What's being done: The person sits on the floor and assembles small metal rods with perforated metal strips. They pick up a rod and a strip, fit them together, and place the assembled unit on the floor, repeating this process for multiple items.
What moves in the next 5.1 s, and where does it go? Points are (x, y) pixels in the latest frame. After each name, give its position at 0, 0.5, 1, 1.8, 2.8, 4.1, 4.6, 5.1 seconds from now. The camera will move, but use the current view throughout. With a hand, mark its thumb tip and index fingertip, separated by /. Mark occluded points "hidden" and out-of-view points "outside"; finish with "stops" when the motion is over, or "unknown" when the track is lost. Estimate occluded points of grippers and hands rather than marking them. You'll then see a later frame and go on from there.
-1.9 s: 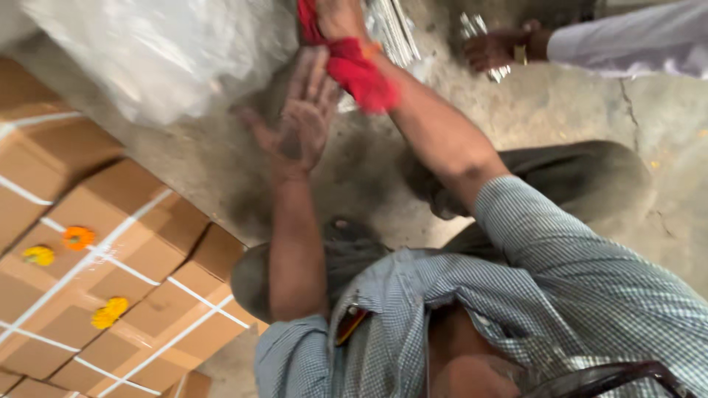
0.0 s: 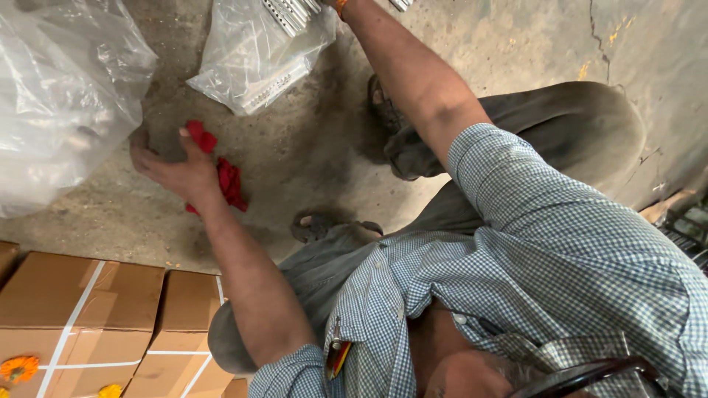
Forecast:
steel plug gauge rod: hidden hidden hidden outside outside (7, 181) (74, 113) (81, 89)
steel plug gauge rod: hidden hidden hidden (233, 82) (231, 82) hidden hidden outside
perforated metal tube: hidden hidden (209, 6) (103, 129) (126, 168) outside stops
left hand: (181, 125)/(134, 128) (178, 132)/(147, 131) (173, 97)/(160, 71) outside outside outside (47, 104)/(69, 94) (49, 74)/(26, 61)

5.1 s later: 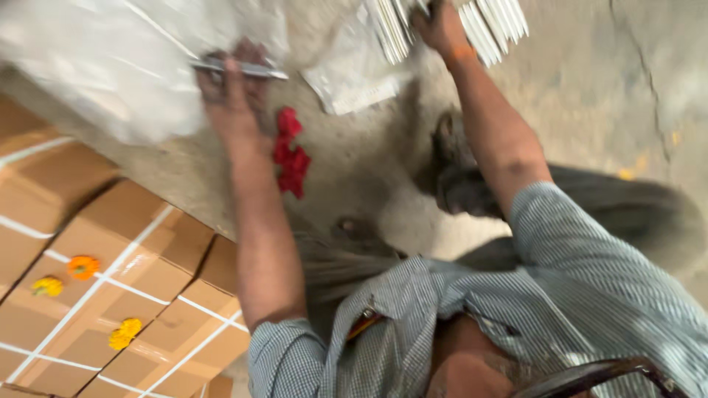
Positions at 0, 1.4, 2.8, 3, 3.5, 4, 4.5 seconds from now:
steel plug gauge rod: (239, 69) (214, 45) (173, 94) (188, 104) (206, 95) (225, 99) (241, 93)
steel plug gauge rod: (423, 9) (357, 47) (343, 105) (324, 139) stops
perforated metal tube: hidden (306, 55) (278, 109) (290, 111) (279, 102) (287, 126) (295, 112)
left hand: (228, 50)/(209, 39) (202, 29)/(187, 15) (70, 62)/(131, 79) (101, 80)/(150, 87) (122, 85)/(179, 88) (126, 52)/(193, 84) (143, 65)/(212, 84)
right hand: (395, 1)/outside (344, 69)/(343, 61) (319, 112)/(322, 86) (306, 120)/(303, 79) (299, 104)/(310, 92) (308, 119)/(322, 126) (300, 116)/(313, 108)

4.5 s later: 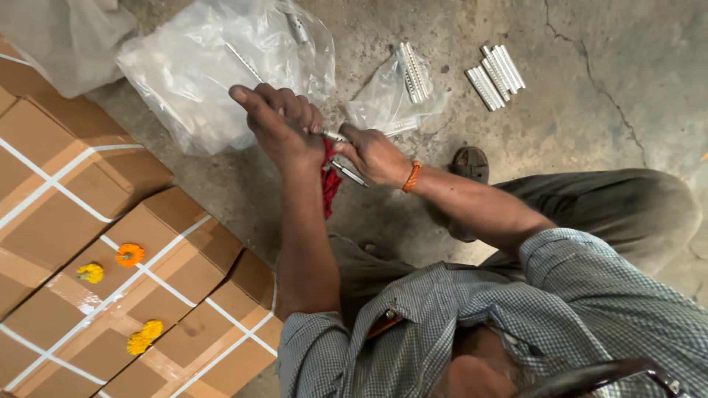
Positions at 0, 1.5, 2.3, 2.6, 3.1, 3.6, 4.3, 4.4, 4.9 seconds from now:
steel plug gauge rod: (297, 122) (259, 129) (327, 120) (231, 139) (238, 158) (271, 145) (280, 128) (283, 127) (268, 126)
perforated metal tube: (338, 138) (361, 139) (389, 117) (314, 198) (337, 199) stops
perforated metal tube: hidden hidden hidden hidden hidden hidden (336, 130) (337, 128) (354, 125)
left hand: (230, 93)/(273, 114) (212, 93)/(254, 110) (371, 126)/(358, 105) (233, 114)/(240, 113) (194, 131)/(209, 137) (222, 117)/(234, 113) (233, 106)/(251, 103) (238, 102)/(257, 102) (208, 98)/(234, 96)
right hand: (334, 150)/(344, 146) (356, 149)/(370, 140) (355, 129)/(356, 107) (314, 208)/(306, 193) unknown

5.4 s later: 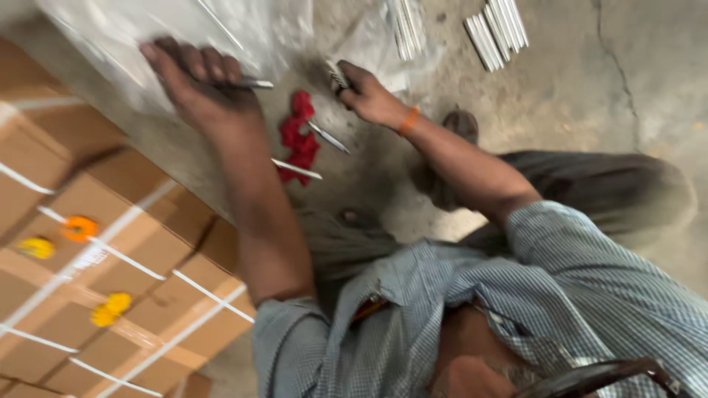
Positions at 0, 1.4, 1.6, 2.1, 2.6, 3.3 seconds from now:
steel plug gauge rod: (227, 83) (283, 55) (286, 53) (298, 65) (357, 129) (354, 78)
steel plug gauge rod: (329, 137) (299, 28) (301, 31) (307, 52) (354, 83) (350, 55)
perforated metal tube: (336, 76) outside outside outside outside outside
left hand: (143, 46)/(171, 43) (321, 44)/(304, 25) (323, 42)/(307, 24) (326, 50)/(311, 43) (366, 84)/(378, 92) (375, 60)/(365, 63)
right hand: (331, 95)/(327, 79) outside outside outside outside outside

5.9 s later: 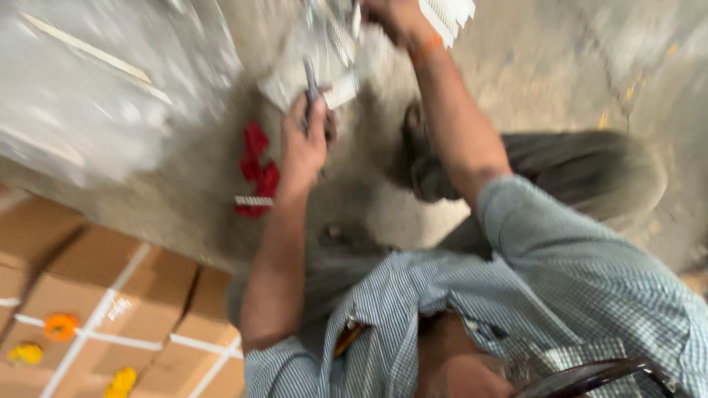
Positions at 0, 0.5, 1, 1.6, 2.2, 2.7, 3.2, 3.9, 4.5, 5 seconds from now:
steel plug gauge rod: hidden hidden hidden hidden (202, 183) (223, 157) hidden hidden hidden (205, 118)
steel plug gauge rod: (312, 91) (280, 76) (288, 67) (306, 59) (161, 154) (150, 101) (232, 89) (304, 86) (296, 84) (97, 89)
perforated metal tube: (357, 20) outside outside (323, 19) (246, 163) (276, 186) stops
perforated metal tube: hidden hidden hidden hidden hidden hidden (367, 14) outside outside (285, 110)
left hand: (321, 100)/(331, 92) (290, 82)/(299, 73) (296, 82)/(302, 71) (313, 82)/(295, 73) (126, 134)/(148, 128) (167, 102)/(178, 89) (254, 99)/(262, 96) (313, 89)/(310, 76) (305, 93)/(307, 88) (102, 90)/(117, 64)
right hand: (345, 2)/outside outside outside outside (254, 164)/(244, 146) unknown

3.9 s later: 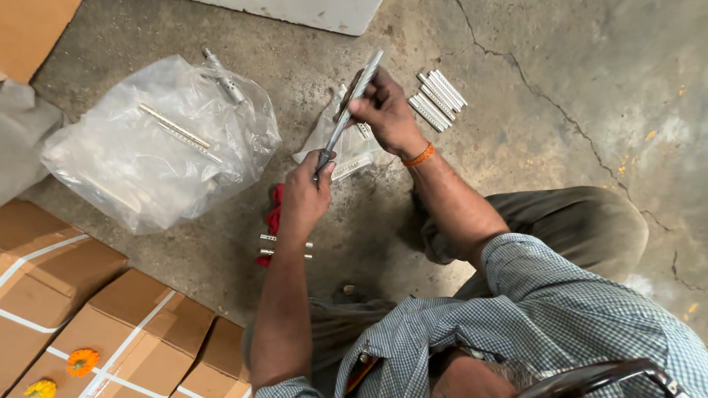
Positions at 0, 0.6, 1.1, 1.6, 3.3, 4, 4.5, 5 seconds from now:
steel plug gauge rod: hidden hidden (245, 182) (249, 183) (231, 210) (285, 183) (242, 176) (234, 179)
steel plug gauge rod: (324, 160) (318, 159) (173, 158) (177, 159) (156, 191) (232, 136) (175, 172) (155, 190)
perforated metal tube: (358, 92) (388, 41) (307, 180) (302, 185) (178, 134) stops
perforated metal tube: hidden hidden hidden hidden hidden (355, 88) (325, 120) (310, 152)
left hand: (331, 162)/(329, 153) (325, 165)/(326, 163) (177, 158)/(191, 142) (179, 160)/(197, 146) (157, 188)/(170, 176) (240, 132)/(256, 125) (160, 169)/(180, 155) (145, 196)/(165, 172)
right hand: (350, 106)/(352, 81) (384, 49)/(386, 35) (323, 190)/(318, 183) (311, 196)/(305, 183) unknown

